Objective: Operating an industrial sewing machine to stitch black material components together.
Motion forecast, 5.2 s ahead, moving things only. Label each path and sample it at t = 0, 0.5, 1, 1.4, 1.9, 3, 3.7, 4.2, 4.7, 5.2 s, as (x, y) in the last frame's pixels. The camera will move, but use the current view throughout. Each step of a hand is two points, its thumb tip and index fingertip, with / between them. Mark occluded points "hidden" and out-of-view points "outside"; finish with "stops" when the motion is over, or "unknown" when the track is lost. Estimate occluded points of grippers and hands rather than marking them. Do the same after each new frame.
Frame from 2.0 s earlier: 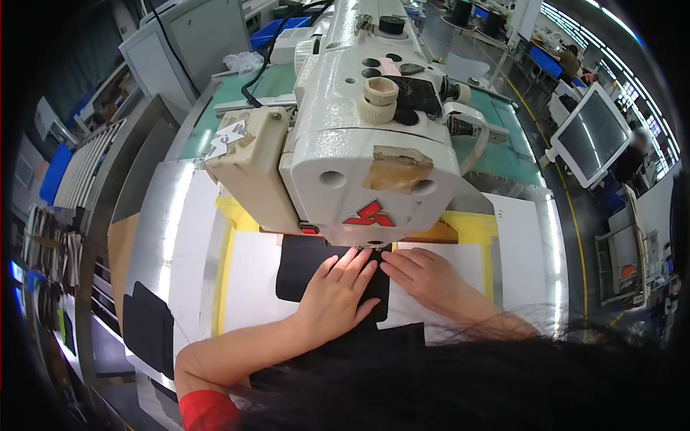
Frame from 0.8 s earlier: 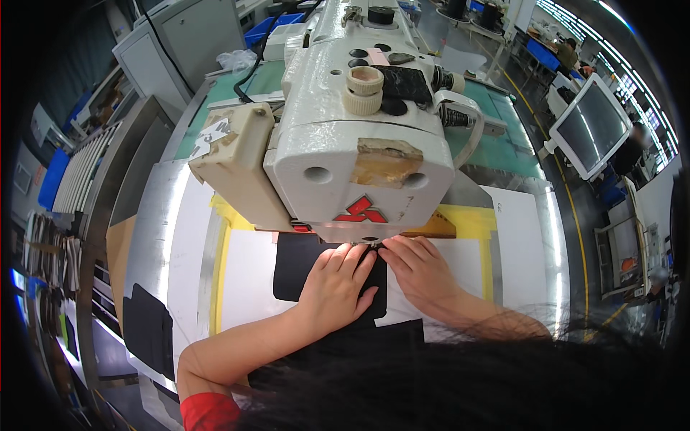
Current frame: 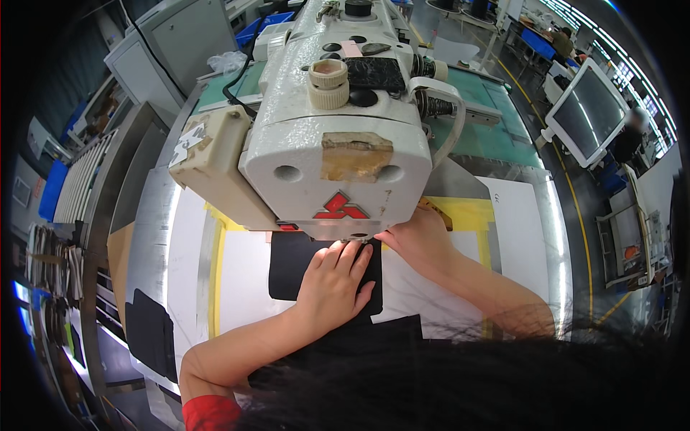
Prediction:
stitched black fabric panel: (327, 293) (327, 294) (327, 293) (325, 295) (318, 294) (320, 288) (394, 277) (402, 276) (553, 280) (587, 332)
left hand: (369, 283)/(369, 246) (369, 285)/(367, 248) (370, 286)/(368, 247) (368, 286)/(366, 247) (362, 285)/(360, 248) (321, 274)/(329, 255) (349, 286)/(357, 277) (344, 286)/(351, 279) (320, 272)/(329, 267) (325, 273)/(330, 265)
right hand: (383, 234)/(387, 223) (381, 238)/(382, 230) (393, 267)/(383, 249) (391, 268)/(382, 249) (386, 268)/(376, 250) (361, 310)/(343, 286) (423, 283)/(419, 275) (420, 322)/(405, 301) (598, 276)/(595, 270) (596, 340)/(598, 332)

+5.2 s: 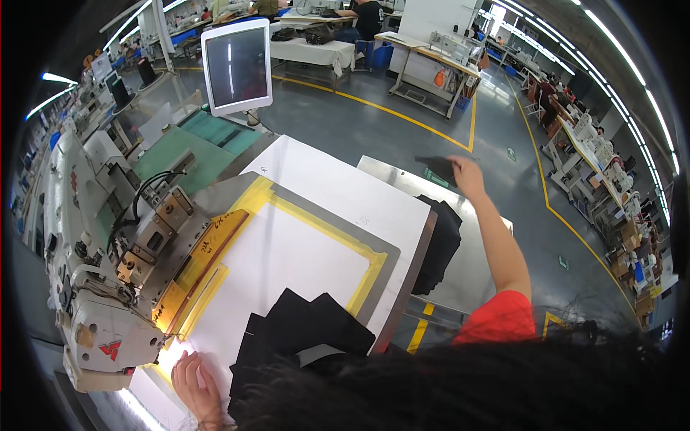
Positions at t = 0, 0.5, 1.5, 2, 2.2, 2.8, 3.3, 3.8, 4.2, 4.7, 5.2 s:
small black fabric piece: outside outside outside outside outside (177, 406) (187, 331) (191, 304) (190, 304) (186, 301) (184, 298)
left hand: (201, 368)/(198, 361) (205, 365)/(202, 356) outside (178, 405)/(178, 409) (192, 397)/(179, 389) (176, 363)/(164, 356) (213, 373)/(205, 366) (234, 324)/(203, 302) (239, 336)/(212, 312) (242, 337)/(208, 312) (238, 335)/(205, 312)
right hand: (453, 163)/(448, 157) (450, 185)/(444, 180) (228, 327)/(226, 336) (229, 330)/(227, 340) (229, 335)/(222, 345) (208, 370)/(196, 374) (228, 293)/(216, 289) (240, 309)/(218, 290) (242, 310)/(221, 286) stops

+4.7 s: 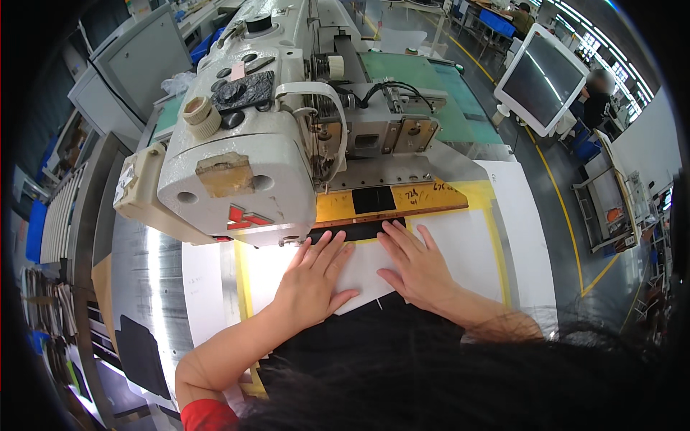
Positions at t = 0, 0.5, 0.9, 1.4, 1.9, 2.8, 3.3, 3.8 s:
left hand: (356, 293)/(348, 245) (354, 288)/(344, 241) (349, 285)/(341, 242) (350, 284)/(340, 244) stops

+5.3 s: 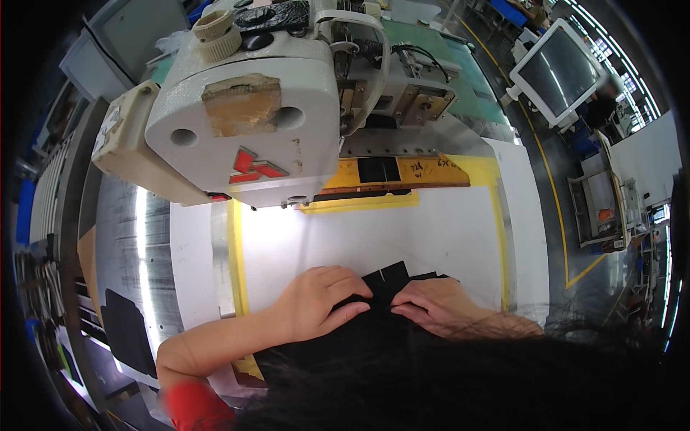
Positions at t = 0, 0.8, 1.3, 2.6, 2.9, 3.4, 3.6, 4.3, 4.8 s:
large black fabric panel: (377, 315) (361, 255) (363, 251) (353, 255) (356, 253) (364, 254) (364, 254) (355, 256) (353, 255)
left hand: (367, 310)/(360, 299) (340, 259)/(327, 222) (342, 255)/(332, 215) (338, 256)/(326, 211) (339, 256)/(328, 210) (346, 261)/(343, 212) (347, 261)/(342, 211) (343, 266)/(330, 215) (341, 261)/(327, 210)
right hand: (393, 318)/(397, 307) (339, 203)/(343, 191) (338, 203)/(345, 195) (363, 246)/(366, 210) (371, 239)/(373, 207) (381, 229)/(378, 210) (380, 231)/(376, 208) (364, 240)/(364, 205) (353, 249)/(353, 207)

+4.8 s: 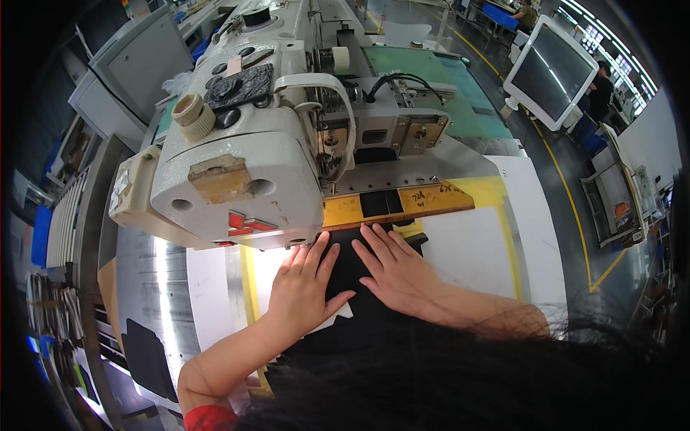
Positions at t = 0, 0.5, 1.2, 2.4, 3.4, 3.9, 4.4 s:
right hand: (362, 281)/(359, 240) (366, 281)/(366, 239) (370, 278)/(368, 235) (378, 276)/(375, 235) (376, 276)/(372, 236) (379, 278)/(376, 241) (393, 278)/(388, 245)

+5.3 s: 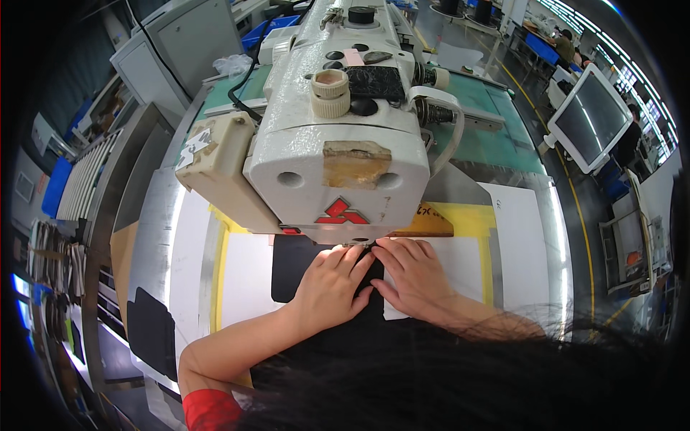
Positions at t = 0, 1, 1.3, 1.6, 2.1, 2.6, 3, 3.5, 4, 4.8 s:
large black fabric panel: (329, 296) (329, 298) (328, 298) (328, 298) (329, 297) (327, 297) (326, 295) (321, 294) (320, 291) (317, 288)
left hand: (368, 287)/(370, 252) (371, 292)/(368, 253) (370, 291)/(366, 251) (371, 293)/(365, 255) (373, 293)/(365, 253) (370, 292)/(364, 253) (368, 291)/(361, 252) (360, 290)/(355, 252) (347, 282)/(350, 251) (279, 290)/(288, 281)

